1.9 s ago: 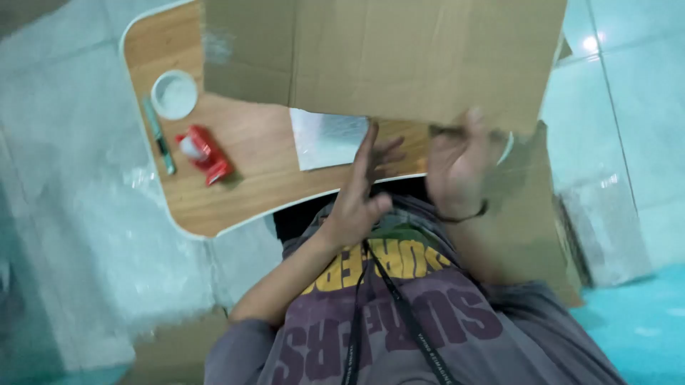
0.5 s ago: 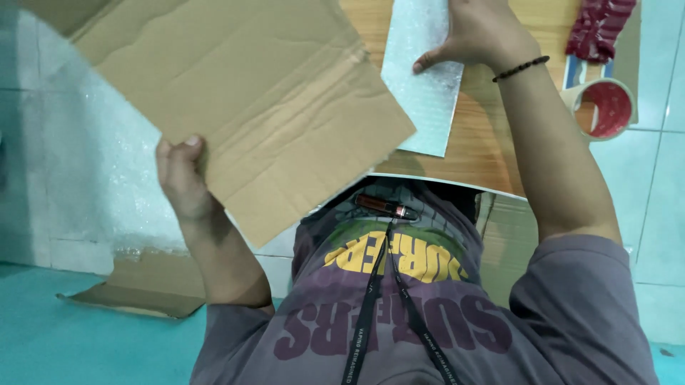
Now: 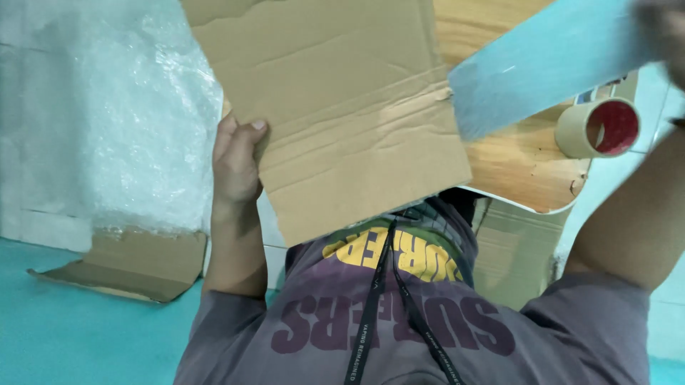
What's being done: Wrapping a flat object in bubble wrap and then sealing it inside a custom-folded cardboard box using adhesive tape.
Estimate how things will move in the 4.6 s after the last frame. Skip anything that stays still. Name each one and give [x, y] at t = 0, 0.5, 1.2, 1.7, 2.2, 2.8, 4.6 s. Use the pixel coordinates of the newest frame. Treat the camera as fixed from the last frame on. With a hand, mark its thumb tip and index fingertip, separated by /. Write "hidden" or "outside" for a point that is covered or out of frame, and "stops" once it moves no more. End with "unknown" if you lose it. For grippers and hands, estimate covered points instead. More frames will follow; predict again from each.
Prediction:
brown cardboard sheet: [332, 96] [432, 99] [434, 136] [434, 136] [435, 148] [446, 93] [499, 80]
blue flat item in bubble wrap: [551, 66] [574, 86] [476, 82] [450, 81] [456, 89] [463, 55] [462, 60]
left hand: [255, 129]/[269, 107] [376, 113]/[338, 56] [380, 107]/[399, 86] [362, 93]/[391, 80] [351, 161]/[384, 105] [375, 103]/[361, 56] unknown
right hand: [606, 23]/[610, 21] outside [529, 87]/[542, 92] [501, 129]/[509, 121] [477, 189]/[489, 142] [503, 111]/[541, 79] [510, 90]/[559, 52]

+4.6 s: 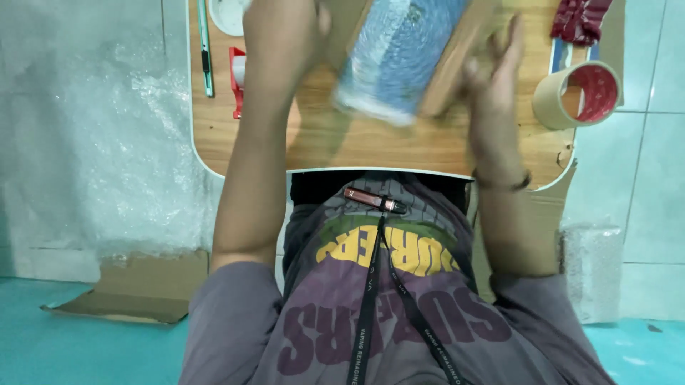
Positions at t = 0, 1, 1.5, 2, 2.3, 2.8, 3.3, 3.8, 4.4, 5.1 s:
brown cardboard sheet: [455, 59] [409, 127] [404, 134] [406, 143] [405, 149] [400, 152] [402, 149] [410, 158] [401, 168] [405, 166]
blue flat item in bubble wrap: [405, 45] [412, 58] [408, 75] [406, 83] [404, 88] [407, 93] [416, 92] [413, 105] [400, 113] [401, 111]
right hand: [465, 70]/[511, 23] [476, 119]/[473, 103] [465, 115]/[490, 87] [466, 118]/[488, 88] [464, 124]/[485, 80] [462, 125]/[498, 89] [462, 124]/[483, 96] [459, 144]/[472, 117] [448, 144]/[463, 115] [451, 139]/[465, 111]

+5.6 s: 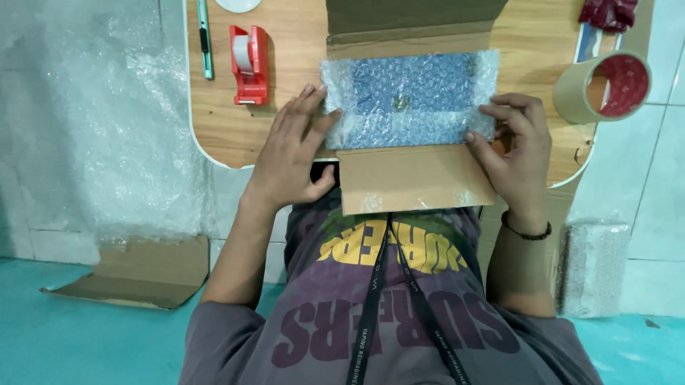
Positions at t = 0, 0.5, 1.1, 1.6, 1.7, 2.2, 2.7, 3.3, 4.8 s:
brown cardboard sheet: [412, 158] [413, 157] [411, 159] [415, 156] [418, 156] [414, 155] [415, 157] [418, 156] [416, 115]
blue flat item in bubble wrap: [409, 101] [409, 100] [411, 102] [414, 101] [416, 101] [411, 102] [415, 104] [415, 106] [413, 87]
left hand: [332, 168]/[344, 111] [349, 172]/[346, 117] [335, 161]/[346, 116] [336, 156]/[347, 116] [335, 155]/[348, 117] [330, 154]/[347, 118] [332, 153]/[353, 116] [334, 152]/[353, 124] [349, 133]/[336, 130]
right hand: [465, 129]/[480, 107] [511, 134]/[486, 119] [472, 163]/[486, 151] [478, 155]/[484, 150] [478, 155]/[485, 151] [478, 156]/[485, 155] [474, 159]/[480, 158] [473, 155]/[478, 154] [479, 132]/[498, 120]

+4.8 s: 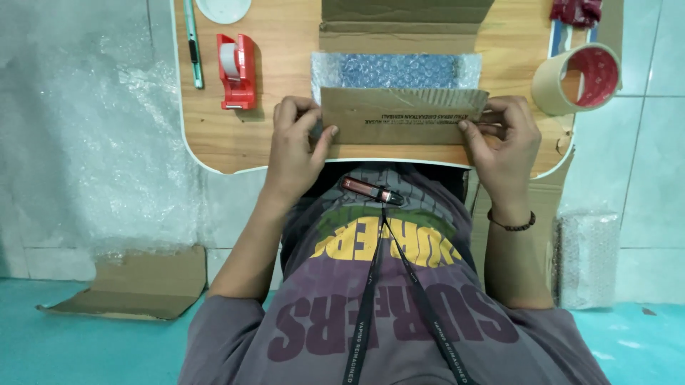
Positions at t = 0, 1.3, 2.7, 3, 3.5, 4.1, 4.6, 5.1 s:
brown cardboard sheet: [401, 105] [396, 97] [404, 89] [400, 89] [405, 87] [397, 90] [373, 88] [361, 105]
left hand: [336, 126]/[324, 124] [372, 134]/[349, 92] [393, 130]/[389, 112] [404, 132]/[394, 101] [404, 135]/[396, 98] [405, 127]/[396, 104] [403, 131]/[395, 102] [237, 119]/[199, 96]
right hand: [463, 118]/[481, 106] [420, 126]/[430, 95] [426, 109]/[427, 94] [428, 101]/[459, 58] [435, 104]/[460, 64] [464, 110]/[478, 96] [417, 164]/[422, 164] [341, 166]/[335, 159]

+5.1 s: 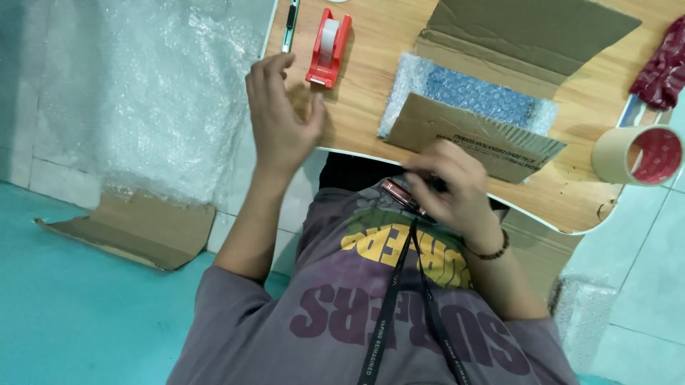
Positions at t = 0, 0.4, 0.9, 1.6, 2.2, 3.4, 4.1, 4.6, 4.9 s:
red tape dispenser: [329, 48] [329, 48] [342, 88] [333, 103] [322, 103] [336, 104] stops
left hand: [320, 96]/[300, 62] [344, 111]/[334, 93] [332, 101]/[339, 63] [325, 115]/[328, 87] [313, 114]/[315, 85] [313, 112]/[336, 86] [307, 108]/[336, 84] [315, 109]/[334, 88] [315, 109]/[332, 87]
right hand: [409, 172]/[407, 164] [360, 103]/[380, 66] [367, 108]/[372, 86] [344, 99]/[368, 101] [351, 98]/[365, 98] [356, 127]/[371, 129] [350, 130]/[362, 131] [362, 130]/[365, 139] [361, 132]/[368, 140]

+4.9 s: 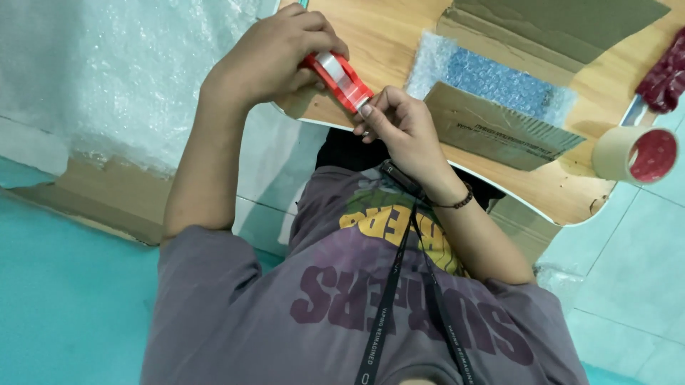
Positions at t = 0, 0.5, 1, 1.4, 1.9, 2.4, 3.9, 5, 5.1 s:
brown cardboard sheet: [514, 51] [514, 51] [514, 51] [514, 51] [514, 51] [514, 51] [469, 109] [437, 100] [438, 96]
red tape dispenser: [338, 78] [335, 76] [336, 79] [336, 80] [331, 78] [335, 79] [373, 75] stops
small piece of clear tape: hidden hidden hidden [359, 127] [370, 20] [392, 54] [632, 200] [609, 123] [610, 115]
small piece of clear tape: hidden hidden hidden hidden hidden hidden [548, 189] [533, 134] [533, 128]
left hand: [312, 79]/[334, 54] [306, 77]/[335, 52] [304, 79]/[335, 57] [303, 77]/[335, 55] [311, 84]/[334, 56] [306, 80]/[333, 57] [550, 194]/[563, 161] [524, 130]/[553, 113] [525, 126]/[551, 112]
right hand: [365, 110]/[372, 120] [363, 114]/[372, 125] [358, 116]/[370, 128] [355, 129]/[371, 134] [347, 80]/[371, 18] [368, 108]/[390, 55] [555, 195]/[635, 201] [528, 138]/[609, 123] [526, 136]/[608, 120]

